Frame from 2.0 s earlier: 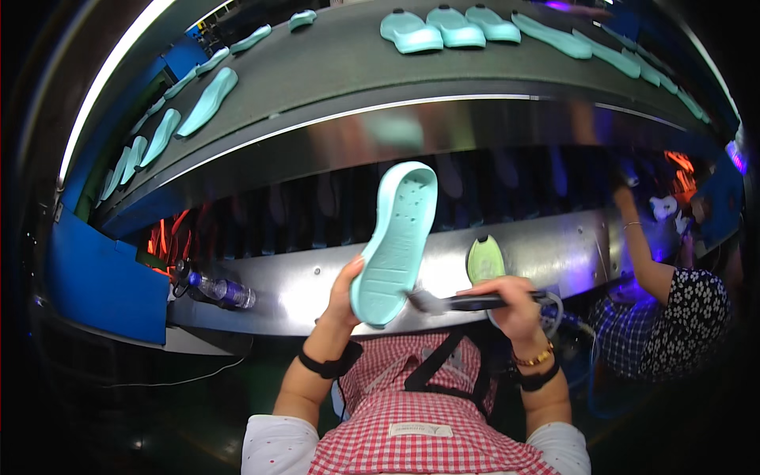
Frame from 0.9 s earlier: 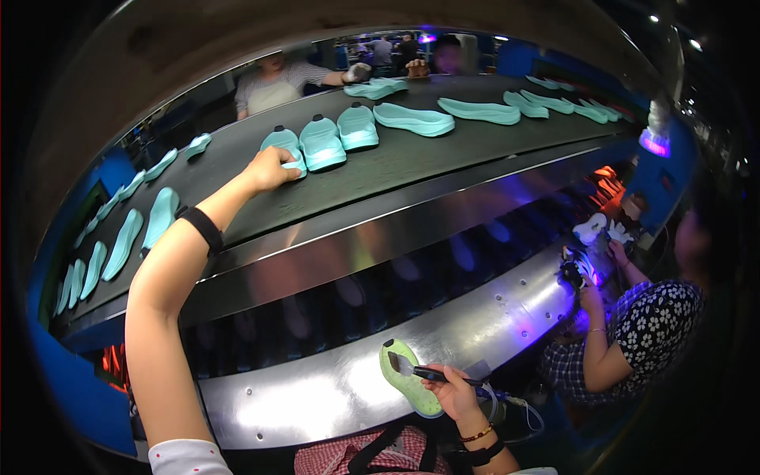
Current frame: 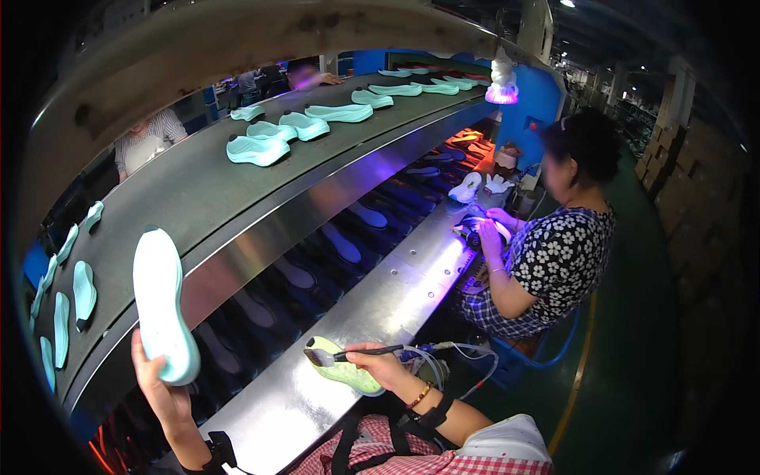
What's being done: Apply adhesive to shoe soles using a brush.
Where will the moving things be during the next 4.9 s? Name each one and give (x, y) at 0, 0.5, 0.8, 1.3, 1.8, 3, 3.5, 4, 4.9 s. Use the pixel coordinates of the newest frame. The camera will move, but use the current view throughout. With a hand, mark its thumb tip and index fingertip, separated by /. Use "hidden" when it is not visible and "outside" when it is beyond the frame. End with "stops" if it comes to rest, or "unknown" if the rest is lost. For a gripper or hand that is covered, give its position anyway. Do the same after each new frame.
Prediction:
black-handled glue brush: (354, 353) (335, 347) (313, 382) (309, 370) (275, 376) (313, 438) (313, 424) (315, 420) (318, 402)
turquoise shoe sole: (164, 306) (284, 389) (287, 402) (300, 404) (289, 403) (224, 420) (217, 414) (248, 379) (270, 412)
left hand: (152, 353)/(148, 332) (265, 404)/(291, 382) (240, 401)/(274, 377) (249, 402)/(291, 372) (244, 409)/(268, 378) (187, 431)/(211, 388) (178, 433)/(198, 385) (222, 412)/(246, 382) (226, 421)/(258, 412)
right hand: (351, 356)/(346, 350) (331, 352)/(324, 345) (312, 384)/(302, 379) (309, 370)/(303, 364) (267, 381)/(262, 375) (321, 448)/(301, 444) (317, 434)/(302, 428) (313, 429)/(300, 423) (324, 411)/(309, 404)

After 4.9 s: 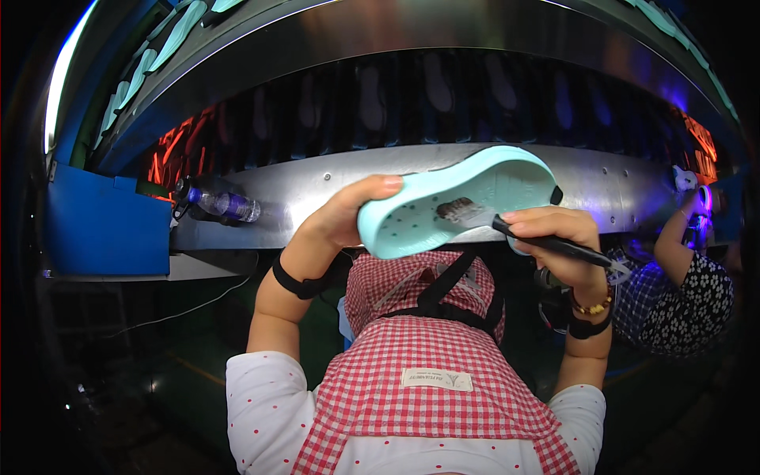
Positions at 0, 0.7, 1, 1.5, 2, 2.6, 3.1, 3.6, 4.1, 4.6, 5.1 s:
black-handled glue brush: (525, 234) (479, 278) (484, 248) (522, 218) (516, 221) (518, 210) (514, 199) (509, 234) (537, 264) (532, 262) (510, 187)
turquoise shoe sole: (457, 202) (416, 190) (421, 193) (419, 151) (422, 142) (457, 117) (457, 108) (497, 150) (485, 213) (464, 192) (482, 176)
left hand: (392, 178)/(429, 190) (359, 158)/(431, 152) (354, 160)/(432, 137) (344, 133)/(431, 106) (345, 116)/(429, 96) (401, 136)/(458, 118) (407, 124)/(453, 113) (438, 128)/(482, 142) (472, 186)/(490, 194) (442, 176)/(466, 172) (465, 167)/(484, 164)
right hand: (518, 248)/(515, 229) (467, 277)/(468, 267) (464, 256)/(462, 235) (512, 231)/(509, 211) (509, 233)/(506, 215) (512, 218)/(511, 198) (505, 210)/(503, 189) (508, 245)/(502, 232) (539, 267)/(523, 259) (524, 278)/(517, 258) (489, 187)/(487, 192)

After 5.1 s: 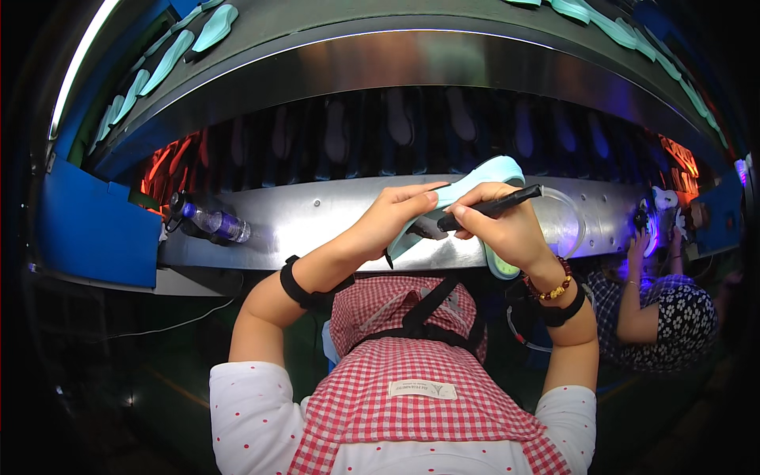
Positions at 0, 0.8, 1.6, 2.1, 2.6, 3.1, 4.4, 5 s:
black-handled glue brush: (477, 210) (490, 188) (538, 227) (526, 218) (518, 224) (517, 226) (514, 240) (518, 234)
turquoise shoe sole: (454, 202) (439, 199) (288, 7) (272, 10) stops
left hand: (437, 194)/(455, 191) (428, 194)/(445, 190) (243, 24)/(295, 1) unknown
right hand: (458, 210)/(457, 215) (478, 186)/(475, 190) (550, 229)/(544, 222) (536, 219)/(530, 213) (524, 223)/(515, 218) (523, 224)/(517, 218) (518, 239)/(511, 234) (519, 233)/(515, 223)

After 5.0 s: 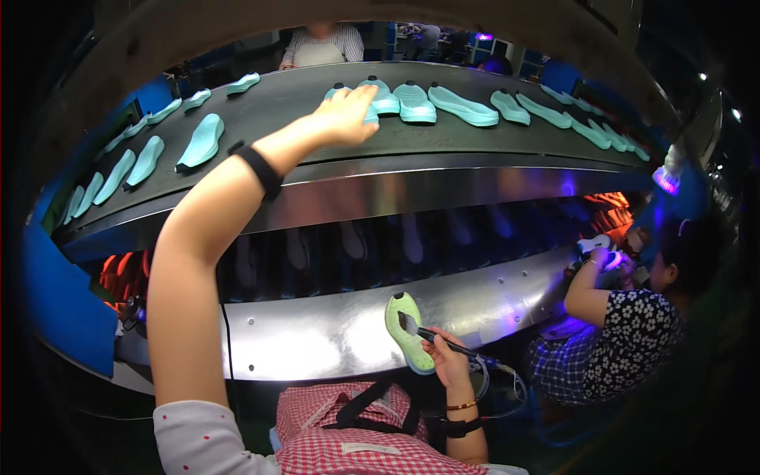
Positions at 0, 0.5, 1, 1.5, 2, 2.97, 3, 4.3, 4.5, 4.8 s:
black-handled glue brush: (437, 338) (432, 327) (421, 319) (350, 309) (356, 321) (374, 333) (375, 332) (383, 357) (393, 342) (388, 354)
turquoise shoe sole: (342, 104) (279, 193) (329, 334) (351, 335) (342, 337) (292, 295) (292, 294) (359, 341) (351, 338) (321, 330)
left hand: (374, 129)/(374, 92) (242, 202)/(242, 189) (306, 329)/(339, 327) (303, 313)/(341, 304) (291, 308)/(341, 302) (232, 288)/(288, 260) (231, 289)/(287, 260) (313, 314)/(340, 329) (294, 311)/(325, 324) (263, 294)/(308, 297)
right hand: (438, 338)/(433, 330) (441, 334)/(442, 324) (424, 319)/(422, 310) (343, 314)/(342, 303) (349, 332)/(346, 320) (364, 351)/(356, 336) (364, 353)/(356, 339) (390, 364)/(376, 353) (397, 359)/(388, 345) (384, 363)/(377, 348)

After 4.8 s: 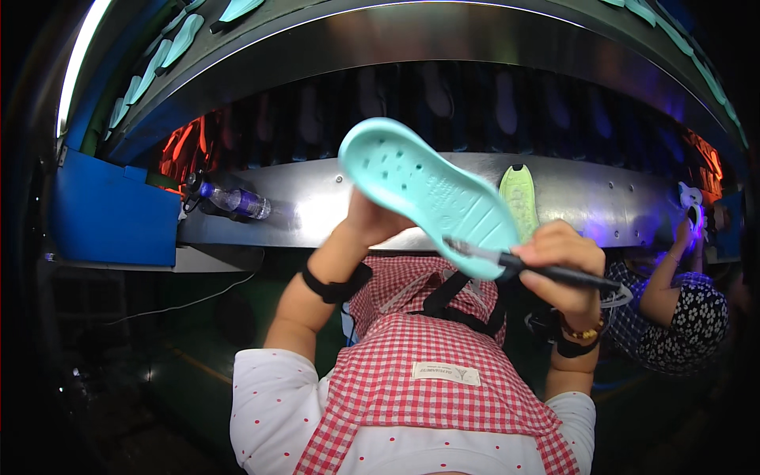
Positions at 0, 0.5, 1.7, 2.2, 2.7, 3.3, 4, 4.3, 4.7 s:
black-handled glue brush: (528, 265) (488, 285) (493, 256) (505, 279) (516, 269) (540, 252) (502, 186) (505, 182) (513, 185)
turquoise shoe sole: (430, 198) (418, 193) (435, 133) (444, 120) (491, 206) (461, 191) (477, 184) stops
left hand: (366, 157)/(428, 164) (364, 161)/(437, 151) (380, 156)/(441, 132) (385, 129)/(451, 120) (465, 171)/(486, 185) (433, 173)/(451, 180) (449, 177)/(467, 178) stops
right hand: (519, 273)/(520, 255) (478, 281)/(477, 266) (492, 254)/(489, 232) (494, 287)/(487, 270) (517, 270)/(507, 263) (529, 257)/(520, 242) (485, 182)/(483, 187) (491, 175)/(488, 182) (510, 172)/(504, 178)

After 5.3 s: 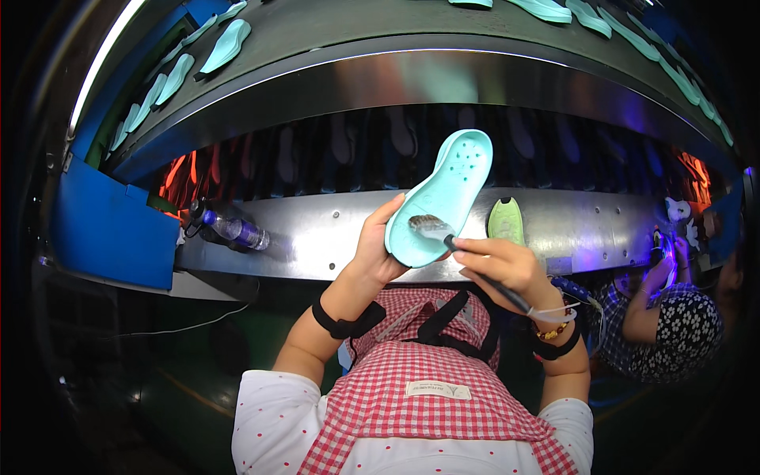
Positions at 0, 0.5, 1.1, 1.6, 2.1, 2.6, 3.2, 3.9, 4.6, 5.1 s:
black-handled glue brush: (469, 259) (456, 251) (506, 227) (530, 236) (541, 245) (541, 239) (525, 244) (554, 243) (520, 237) (485, 209)
turquoise shoe sole: (439, 198) (443, 202) (444, 210) (414, 203) (290, 13) hidden hidden (299, 14) stops
turquoise shoe sole: hidden hidden hidden hidden outside outside outside (422, 49) (480, 247) (467, 233)
left hand: (399, 193)/(435, 193) (404, 194)/(434, 194) (412, 204)/(442, 203) (377, 198)/(410, 200) (238, 31)/(275, 20) outside (509, 7)/(494, 3) (352, 73)/(360, 53) (439, 206)/(491, 218) (427, 204)/(470, 203)
right hand: (469, 272)/(464, 255) (473, 282)/(462, 267) (524, 222)/(511, 218) (554, 237)/(544, 233) (563, 253)/(555, 247) (554, 244)/(550, 239) (535, 251)/(530, 243) (549, 246)/(552, 236) (521, 238)/(519, 227) (477, 212)/(476, 203)

